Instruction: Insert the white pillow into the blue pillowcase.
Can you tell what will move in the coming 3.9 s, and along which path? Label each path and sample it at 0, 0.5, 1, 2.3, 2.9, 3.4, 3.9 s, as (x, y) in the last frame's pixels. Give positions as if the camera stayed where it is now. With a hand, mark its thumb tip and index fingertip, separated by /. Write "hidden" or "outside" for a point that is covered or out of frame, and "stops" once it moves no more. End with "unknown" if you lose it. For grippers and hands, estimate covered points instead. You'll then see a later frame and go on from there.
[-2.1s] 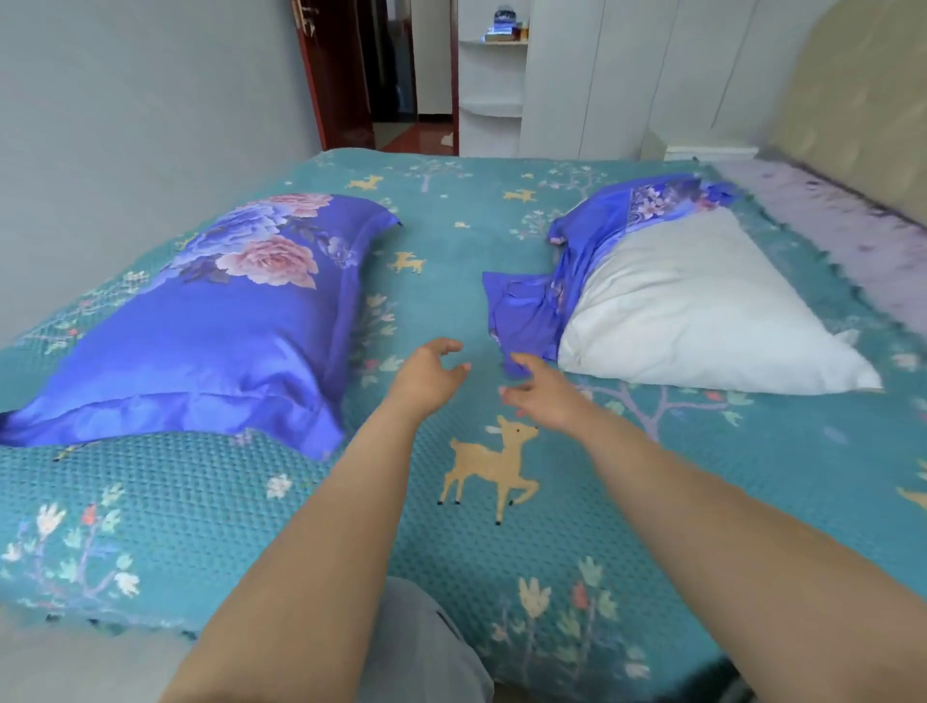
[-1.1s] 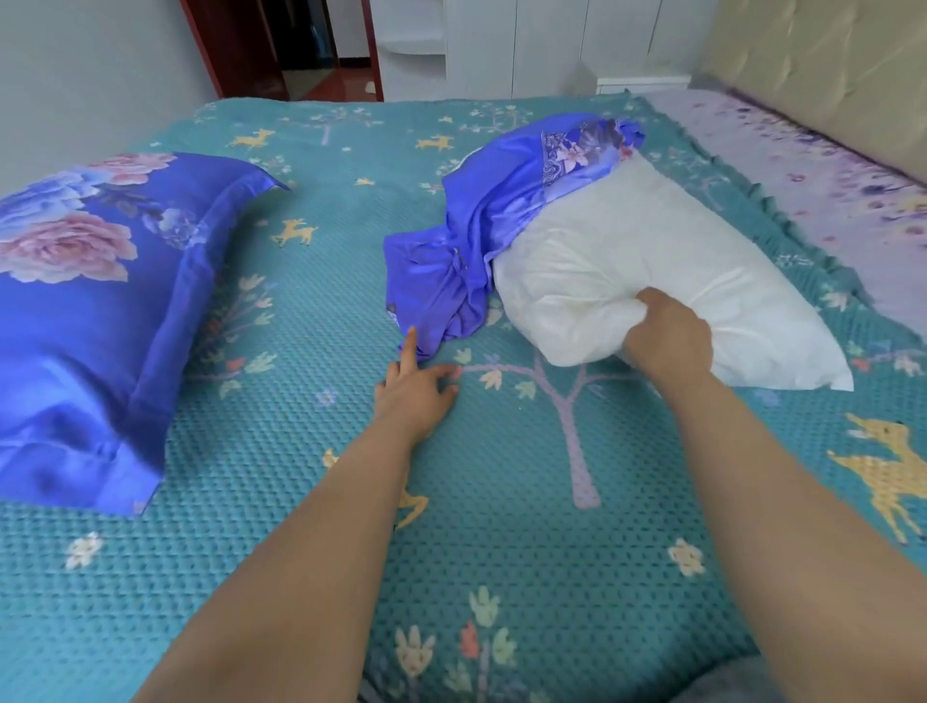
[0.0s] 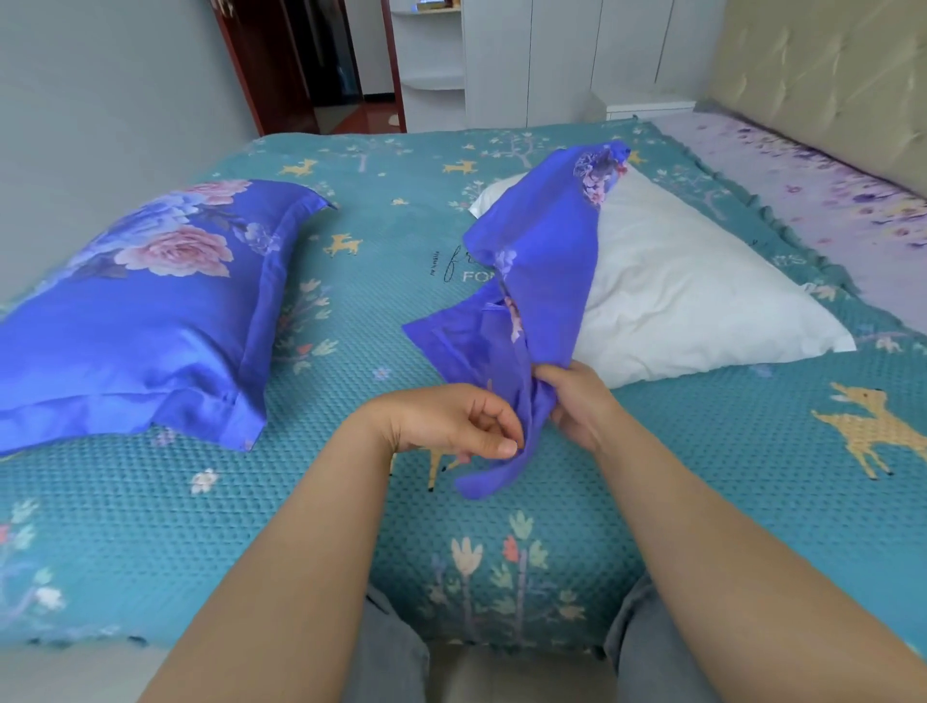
blue floral pillowcase: (536, 283) (551, 322) (546, 321) (531, 451) (550, 427) (512, 409) (461, 414)
left hand: (518, 450)/(516, 448) (461, 385)/(422, 360) (444, 396)/(427, 377) (347, 429)/(331, 432) (458, 372)/(432, 366) (355, 303)/(361, 325) (404, 374)/(374, 338)
right hand: (524, 364)/(508, 357) (648, 389)/(658, 379) (564, 391)/(564, 383) (633, 377)/(659, 399) (660, 277)/(661, 283) (623, 256)/(619, 291) (422, 360)/(433, 361)

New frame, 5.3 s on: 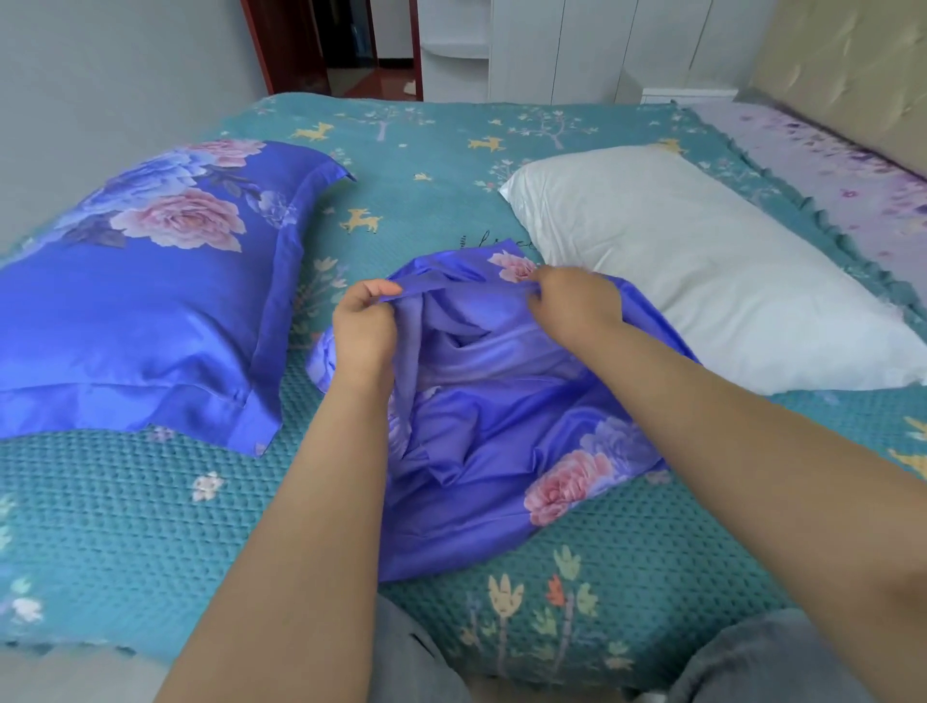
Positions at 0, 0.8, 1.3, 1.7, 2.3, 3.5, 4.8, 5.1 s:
white pillow: (688, 254) (688, 254) (688, 254) (710, 258) outside outside (799, 481) (877, 683)
blue floral pillowcase: (485, 399) (460, 370) (470, 388) (492, 383) (430, 358) stops
left hand: (381, 320)/(397, 292) (395, 309)/(392, 300) (413, 321)/(392, 316) (431, 323)/(440, 317) (614, 310)/(608, 319) (747, 525)/(727, 526) (547, 402)/(549, 360) (560, 526)/(570, 471)
right hand: (540, 285)/(535, 260) (479, 391)/(476, 346) (495, 378)/(513, 385) (635, 337)/(680, 277) (884, 292)/(910, 260) (696, 397)/(722, 315) (683, 319)/(700, 307) (675, 445)/(686, 421)

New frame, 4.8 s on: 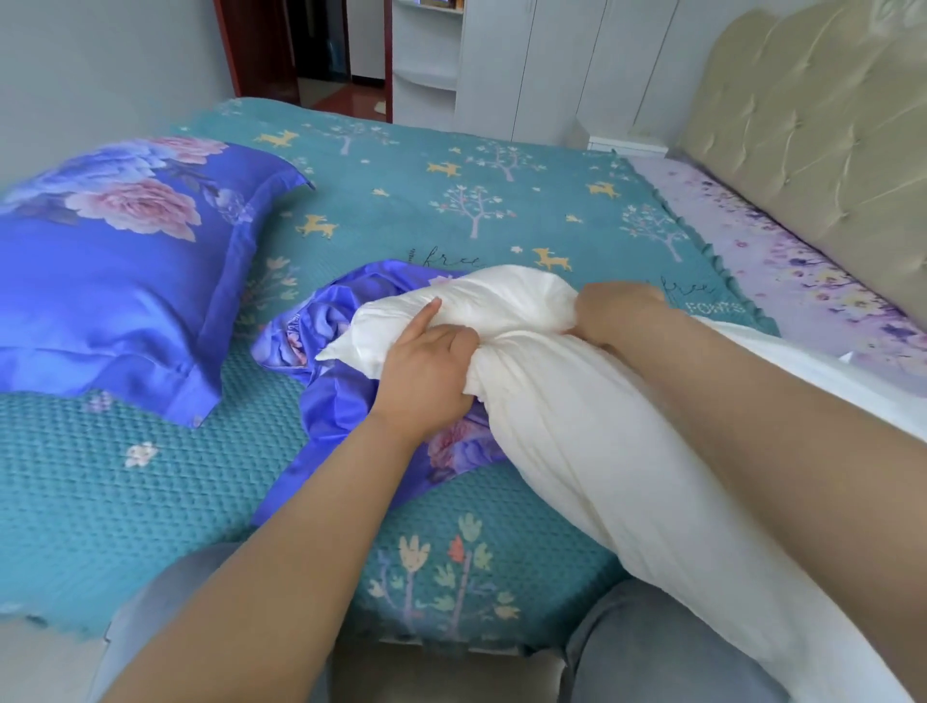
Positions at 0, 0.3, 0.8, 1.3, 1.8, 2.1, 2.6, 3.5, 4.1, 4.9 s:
white pillow: (594, 420) (610, 520) (596, 505) (724, 492) (726, 501) (673, 531) (733, 495) (723, 557) (680, 508) (703, 571)
left hand: (457, 385)/(461, 351) (459, 486)/(470, 440) (474, 454)/(500, 410) (538, 415)/(519, 422) (548, 415)/(528, 370) (484, 478)/(530, 398) (515, 424)/(512, 401) (551, 524)/(607, 411) (556, 459)/(531, 416) (536, 509)/(530, 394)
right hand: (574, 327)/(589, 318) (562, 428)/(575, 412) (554, 405)/(570, 386) (546, 417)/(594, 421) (559, 462)/(589, 453) (566, 437)/(578, 429) (538, 456)/(599, 377) (598, 526)/(574, 483) (562, 469)/(566, 391) (549, 506)/(551, 432)

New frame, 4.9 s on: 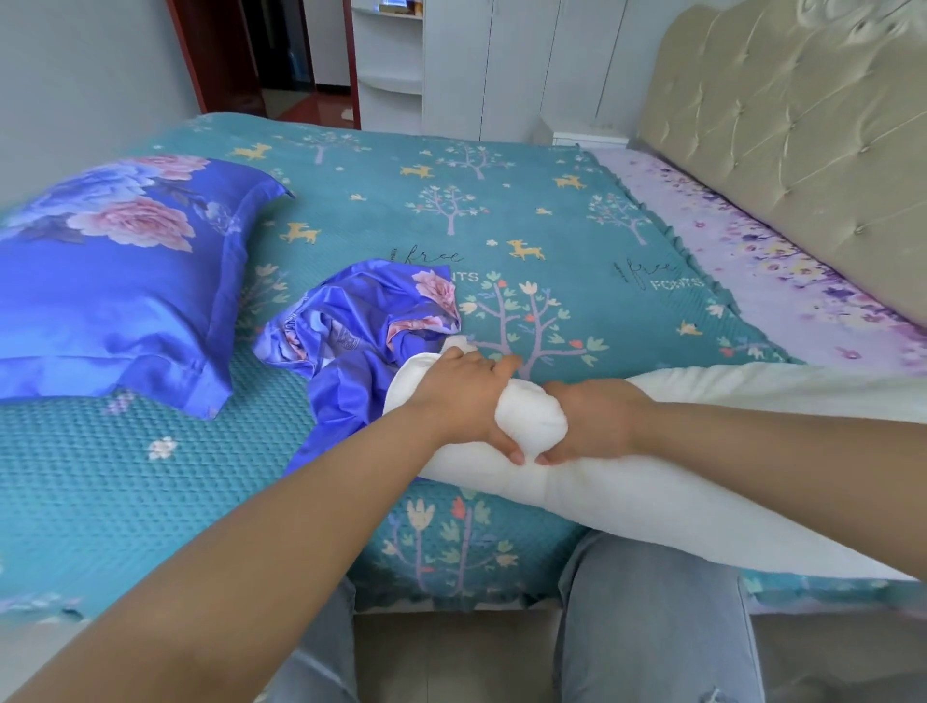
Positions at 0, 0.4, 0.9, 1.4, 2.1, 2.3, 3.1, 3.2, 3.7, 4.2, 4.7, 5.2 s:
white pillow: (659, 486) (653, 478) (623, 467) (613, 462) (610, 453) (596, 461) (567, 430) (570, 417) (579, 391) (581, 413) (619, 355) (626, 386)
blue floral pillowcase: (355, 333) (355, 333) (355, 333) (350, 372) (333, 366) (335, 302) (374, 303) (376, 293) (348, 376) (379, 371) (385, 309) (385, 381)
left hand: (523, 459)/(511, 364) (495, 446)/(496, 356) (495, 357)/(487, 309) (323, 325)/(324, 326) (321, 296)/(328, 269) (315, 287)/(322, 263) (397, 275)/(374, 293) (394, 269)/(373, 291) (316, 268)/(317, 284) (342, 316)/(340, 311) (471, 331)/(457, 339) (376, 270)/(373, 277)
right hand: (534, 455)/(532, 395) (503, 442)/(515, 346) (504, 401)/(501, 357) (492, 382)/(493, 328) (501, 395)/(480, 338) (484, 428)/(458, 377) (448, 414)/(437, 380) (454, 390)/(438, 358) (464, 314)/(470, 275) (461, 325)/(482, 302) (471, 334)/(496, 321) (436, 374)/(434, 294)

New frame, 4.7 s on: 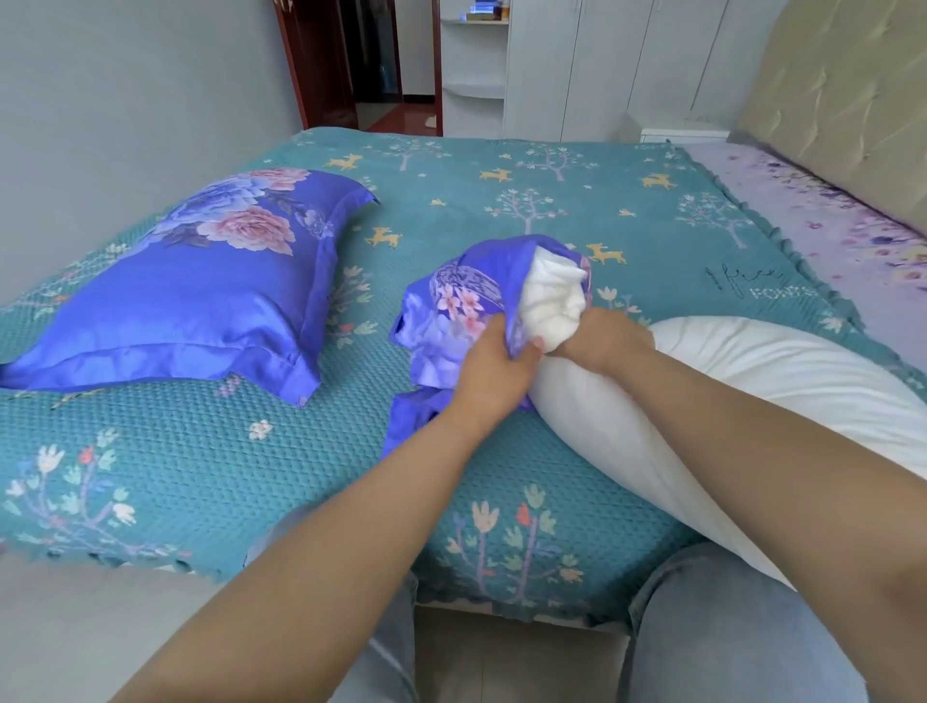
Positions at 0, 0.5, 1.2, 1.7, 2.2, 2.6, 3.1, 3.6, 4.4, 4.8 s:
white pillow: (710, 370) (717, 404) (709, 388) (720, 393) (743, 444) (747, 444) (729, 446) (726, 445) (718, 429) (693, 492)
blue floral pillowcase: (461, 312) (458, 383) (490, 293) (488, 306) (519, 292) (461, 307) (441, 319) (477, 316) (469, 315) (452, 331)
left hand: (545, 337)/(530, 344) (453, 274)/(449, 280) (471, 314)/(458, 304) (473, 327)/(474, 337) (499, 290)/(484, 275) (556, 282)/(555, 297) (554, 325)/(549, 327) (427, 317)/(440, 313) (480, 344)/(482, 342) (507, 372)/(495, 335)
right hand: (544, 339)/(571, 327) (507, 379)/(509, 298) (508, 365)/(505, 309) (515, 361)/(518, 317) (495, 418)/(544, 337) (502, 450)/(501, 407) (501, 455)/(507, 426) (498, 389)/(509, 334) (516, 373)/(532, 348) (511, 343)/(501, 345)

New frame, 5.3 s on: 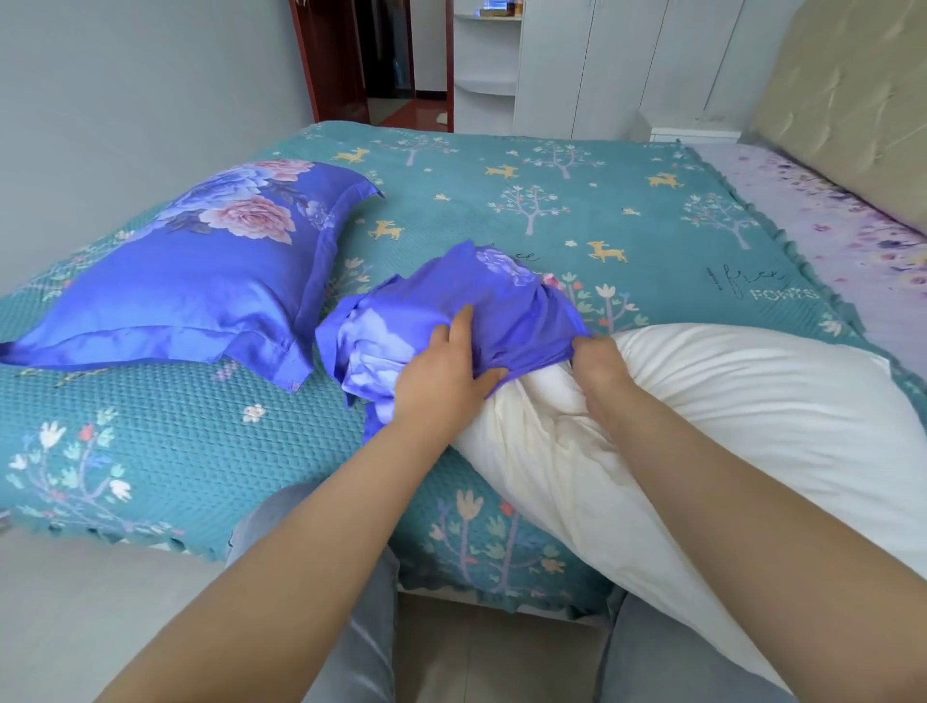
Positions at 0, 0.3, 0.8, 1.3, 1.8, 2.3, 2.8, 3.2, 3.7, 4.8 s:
white pillow: (710, 420) (725, 443) (721, 449) (718, 456) (717, 448) (663, 486) (626, 497) (627, 489) (629, 496) (633, 477)
blue floral pillowcase: (442, 312) (438, 331) (443, 334) (416, 337) (412, 344) (417, 350) (446, 370) (455, 369) (449, 370) (452, 341)
left hand: (500, 367)/(469, 315) (536, 353)/(540, 360) (587, 398)/(542, 367) (512, 306)/(504, 302) (487, 315)/(486, 319) (534, 357)/(535, 365) (475, 282)/(444, 230) (499, 284)/(478, 284) (485, 260)/(461, 263) (423, 176)/(426, 211)
right hand: (574, 343)/(561, 346) (566, 323)/(530, 342) (561, 335)/(538, 345) (541, 344)/(517, 364) (550, 333)/(515, 344) (556, 307)/(564, 330) (536, 324)/(531, 341) (547, 316)/(543, 334) (536, 307)/(541, 347) (578, 269)/(578, 287)

